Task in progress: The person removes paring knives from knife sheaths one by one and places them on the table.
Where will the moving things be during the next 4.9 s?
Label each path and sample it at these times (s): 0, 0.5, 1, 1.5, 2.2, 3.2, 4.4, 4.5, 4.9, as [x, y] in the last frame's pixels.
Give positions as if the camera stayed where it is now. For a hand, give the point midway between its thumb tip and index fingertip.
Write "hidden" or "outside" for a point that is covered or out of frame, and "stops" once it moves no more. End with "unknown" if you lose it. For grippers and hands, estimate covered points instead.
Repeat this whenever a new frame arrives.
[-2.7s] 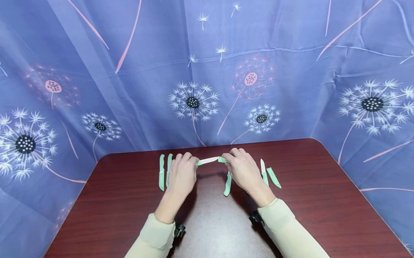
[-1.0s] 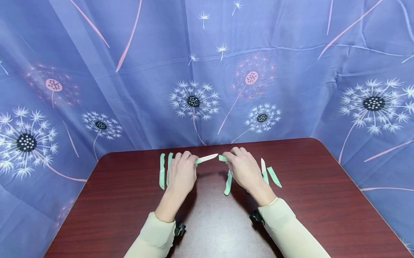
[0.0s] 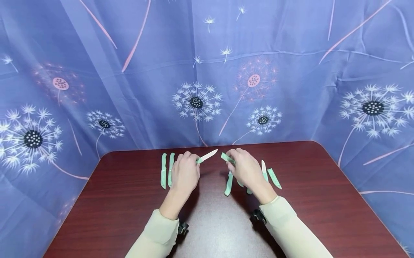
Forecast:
mint green paring knife: [201, 160] [204, 161] [208, 164] [213, 168] [215, 170] [216, 172] hidden hidden [217, 176]
mint green knife sheath: [228, 158] [226, 161] [223, 163] [220, 167] hidden [223, 179] [224, 174] stops
left hand: [200, 162] [204, 164] [209, 167] [214, 170] [214, 170] [217, 170] [181, 154] [179, 153] [175, 153]
right hand: [229, 160] [227, 160] [224, 164] [223, 165] [222, 165] [224, 164] [204, 170] [202, 171] [195, 176]

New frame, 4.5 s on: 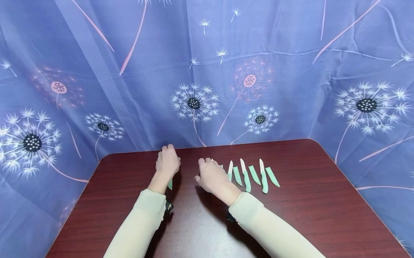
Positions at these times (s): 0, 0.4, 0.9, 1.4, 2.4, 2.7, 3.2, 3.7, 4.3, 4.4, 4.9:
mint green paring knife: hidden hidden hidden [176, 170] [182, 173] [182, 173] [184, 171] [187, 167] [194, 167] [196, 167] [203, 167]
mint green knife sheath: [171, 183] [171, 183] [171, 183] [179, 182] [187, 181] [188, 180] [192, 177] [197, 173] [206, 168] [208, 168] [215, 166]
left hand: [178, 154] [174, 154] [175, 156] [177, 160] [184, 168] [184, 168] [184, 165] [185, 159] [192, 159] [193, 160] [202, 163]
right hand: [201, 170] [194, 176] [193, 178] [191, 181] [192, 188] [193, 188] [196, 184] [204, 177] [212, 170] [214, 170] [219, 167]

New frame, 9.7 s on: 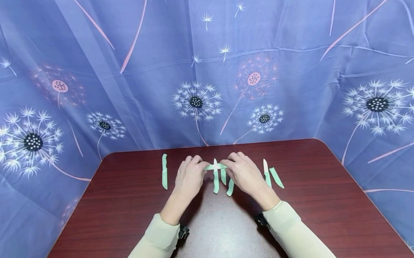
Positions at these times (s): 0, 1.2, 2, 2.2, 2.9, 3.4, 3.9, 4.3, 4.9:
mint green knife sheath: [223, 166] [224, 165] [226, 163] [226, 163] [227, 163] [227, 162] [228, 161] [229, 161] [231, 160]
right hand: [226, 166] [228, 165] [228, 164] [228, 165] [229, 163] [230, 163] [230, 162] stops

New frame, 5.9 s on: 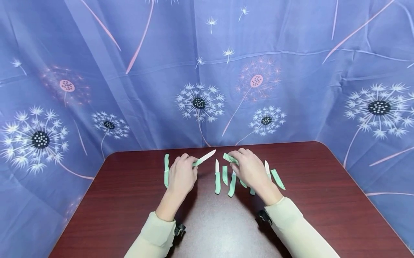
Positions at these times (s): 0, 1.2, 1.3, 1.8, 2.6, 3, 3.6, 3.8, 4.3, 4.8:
mint green paring knife: [199, 161] [196, 164] [196, 165] [197, 168] [198, 171] [197, 171] [197, 170] [197, 170] [198, 174] [197, 175]
mint green knife sheath: [231, 159] [210, 163] [209, 164] hidden hidden hidden hidden hidden hidden hidden
left hand: [199, 164] [197, 171] [197, 172] [198, 172] [196, 172] [197, 172] [199, 172] [199, 173] [198, 173] [190, 167]
right hand: [232, 160] [212, 165] [211, 166] [208, 169] stops

